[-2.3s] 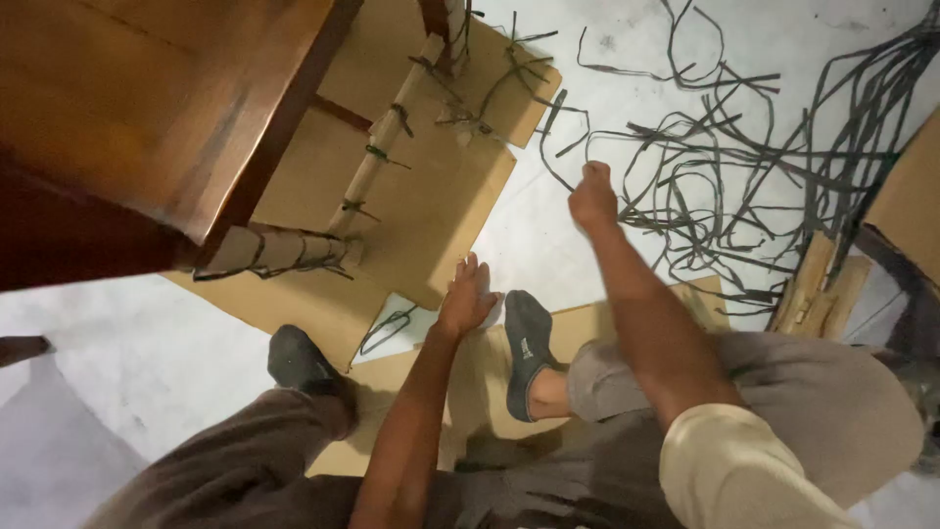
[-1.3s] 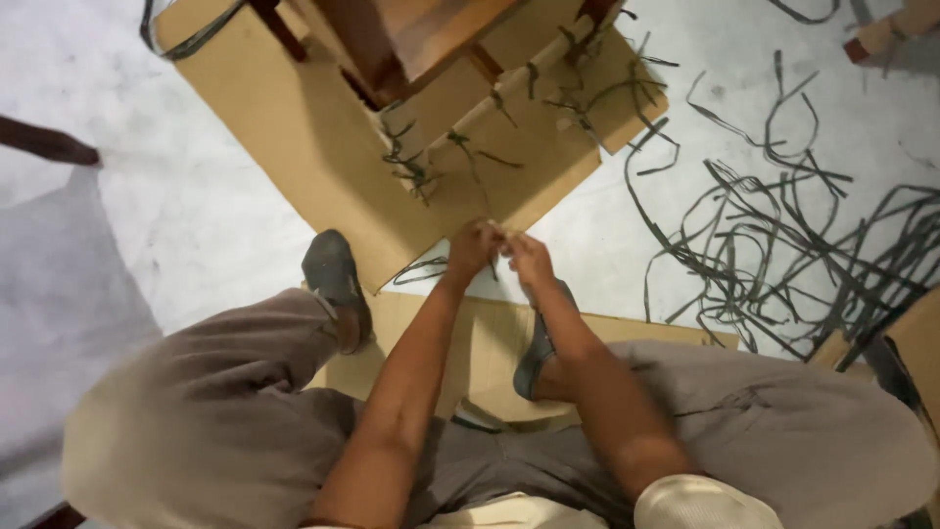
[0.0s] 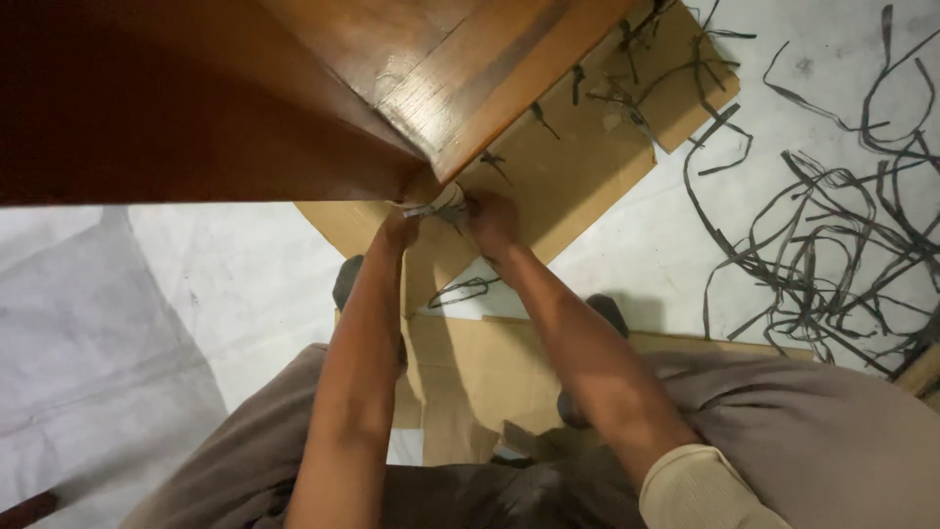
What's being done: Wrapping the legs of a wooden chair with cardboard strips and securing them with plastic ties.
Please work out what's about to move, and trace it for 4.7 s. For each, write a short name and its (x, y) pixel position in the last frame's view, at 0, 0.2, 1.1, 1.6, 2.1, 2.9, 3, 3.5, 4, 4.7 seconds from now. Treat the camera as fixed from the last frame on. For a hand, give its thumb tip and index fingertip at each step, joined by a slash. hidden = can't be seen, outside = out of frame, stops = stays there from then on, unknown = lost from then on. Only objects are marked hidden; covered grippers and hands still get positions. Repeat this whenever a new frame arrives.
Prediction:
black plastic tie: hidden hidden (460, 212) (446, 226) (446, 226) (448, 220) (451, 221) (441, 220) (441, 215) (446, 222)
left hand: (424, 185)/(422, 167) (420, 196)/(418, 179) (424, 231)/(424, 231) (446, 227)/(448, 227) (450, 228)/(452, 230) (450, 246)/(458, 238) (450, 248)/(452, 241) (430, 232)/(430, 216) (436, 220)/(443, 222) (430, 238)/(436, 224)
right hand: (467, 202)/(463, 196) (469, 203)/(462, 195) (476, 226)/(478, 217) (459, 243)/(456, 230) (453, 254)/(453, 248) (450, 223)/(447, 213) (452, 225)/(448, 216) (446, 229)/(443, 218) (451, 226)/(453, 219) (449, 228)/(449, 224)

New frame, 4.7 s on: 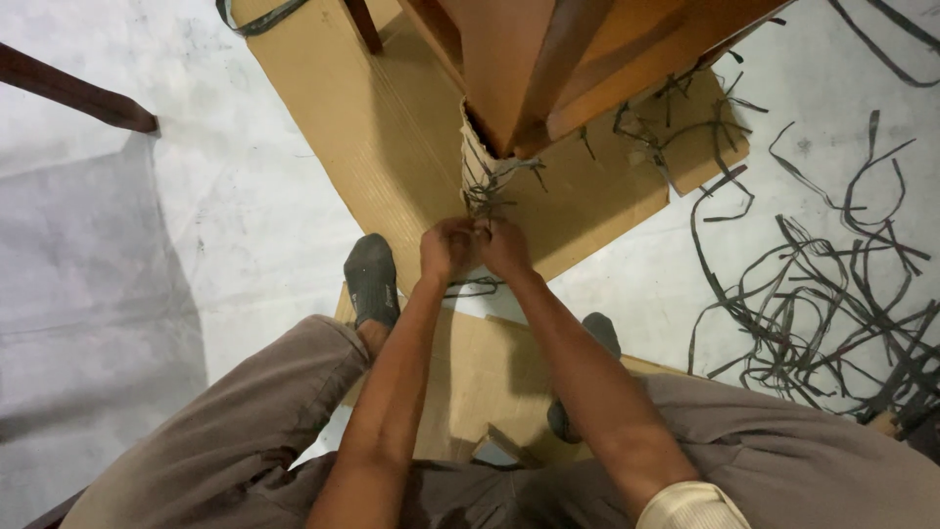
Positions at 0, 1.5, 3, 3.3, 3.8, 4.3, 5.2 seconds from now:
left hand: (459, 233)/(467, 222) (454, 223)/(468, 212) (472, 213)/(478, 218) (474, 215)/(478, 221) (475, 217)/(480, 230) (473, 224)/(477, 225) (467, 219)/(470, 225)
right hand: (480, 228)/(480, 224) (504, 233)/(501, 228) (479, 228)/(482, 225) (485, 229)/(486, 224) (486, 224)/(488, 218) (485, 224)/(486, 220) (483, 232)/(489, 227)

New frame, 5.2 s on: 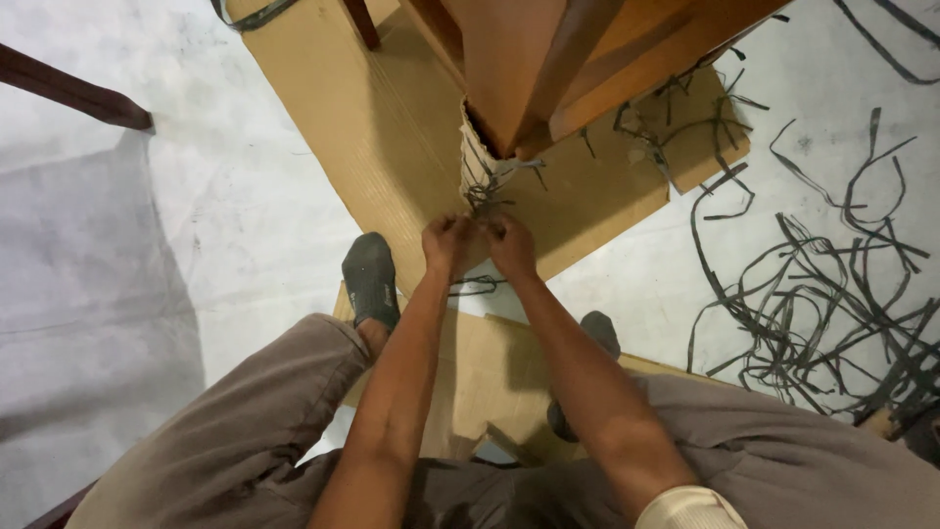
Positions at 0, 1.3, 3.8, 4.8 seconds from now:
wooden chair: (558, 59) hidden outside outside
black plastic tie: (479, 213) (486, 258) stops
left hand: (465, 215)/(467, 220) (474, 238)/(468, 237) outside unknown
right hand: (481, 227)/(487, 223) (504, 278)/(502, 276) (640, 40)/outside (561, 88)/(588, 31)

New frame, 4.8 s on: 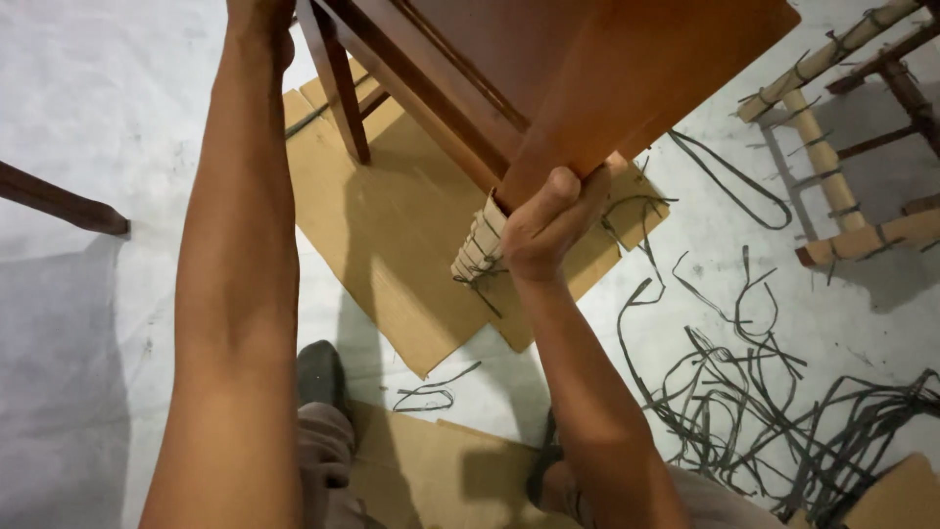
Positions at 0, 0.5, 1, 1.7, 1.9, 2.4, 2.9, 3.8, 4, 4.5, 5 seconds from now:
wooden chair: (521, 81) (526, 83) (543, 73) (549, 91) (557, 91) (557, 87) (539, 89) (549, 138) (551, 179) stops
large flat cardboard sheet: (433, 228) (433, 228) (482, 222) (509, 246) (504, 248) (504, 248) (496, 230) (481, 223) stops
right hand: (569, 174)/(576, 150) (577, 185)/(591, 148) (719, 152)/(722, 98) (797, 109)/(803, 60) (769, 80)/(813, 68) (676, 136)/(764, 100) (685, 116)/(779, 80) (669, 221)/(680, 178) (616, 290)/(613, 259) (577, 395)/(578, 385) (576, 405)/(576, 399)

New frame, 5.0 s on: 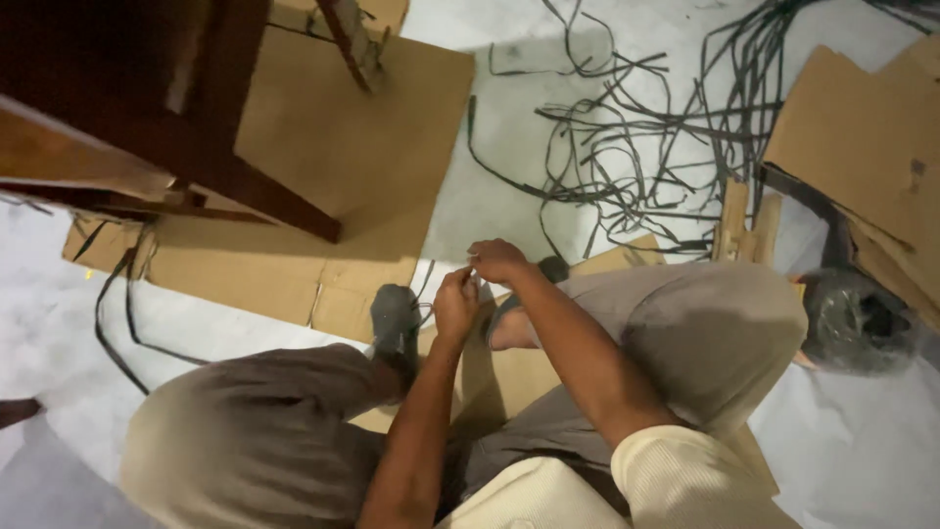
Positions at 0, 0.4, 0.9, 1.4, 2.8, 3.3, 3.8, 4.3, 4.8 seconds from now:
bundle of cardboard strips: (746, 228) (746, 228) (746, 228) (778, 205) (686, 151) (622, 147) (618, 157) (610, 160) (600, 173)
left hand: (471, 282)/(467, 266) (501, 280)/(502, 271) (538, 270)/(540, 264) (536, 273)/(538, 265) (533, 272)/(536, 266) stops
right hand: (471, 262)/(473, 256) (511, 261)/(511, 257) (641, 273)/(647, 274) (677, 279)/(698, 284) (620, 239)/(642, 243) (608, 250)/(618, 240) (579, 254)/(581, 235) (589, 241)/(590, 231) (607, 257)/(612, 255)

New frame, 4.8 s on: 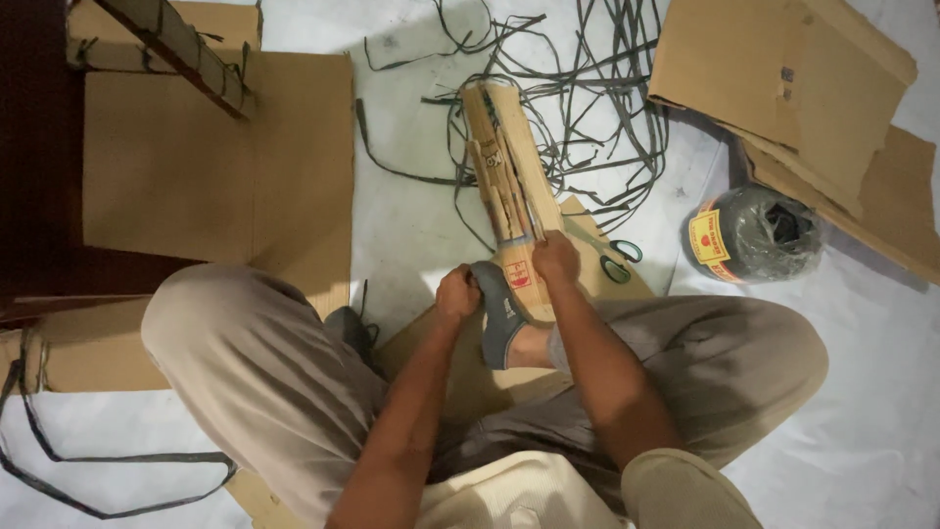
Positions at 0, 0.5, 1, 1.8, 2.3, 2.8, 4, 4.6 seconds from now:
bundle of cardboard strips: (508, 191) (510, 226) stops
plain cardboard strip: (529, 162) (533, 154) (482, 145) (428, 190) (382, 233) (265, 272) (184, 265) (174, 247)
left hand: (472, 278)/(470, 271) (471, 280)/(469, 274) (456, 240)/(453, 232) (436, 195)/(430, 193) (397, 262)/(379, 255) (281, 312)/(250, 291) (188, 294)/(131, 277) (196, 246)/(148, 241)
right hand: (542, 240)/(547, 236) (555, 223)/(559, 223) (531, 204)/(523, 206) (463, 258)/(460, 258) (422, 273)/(416, 275) (324, 265)/(306, 267) (200, 264)/(211, 232) (197, 259)/(192, 232)

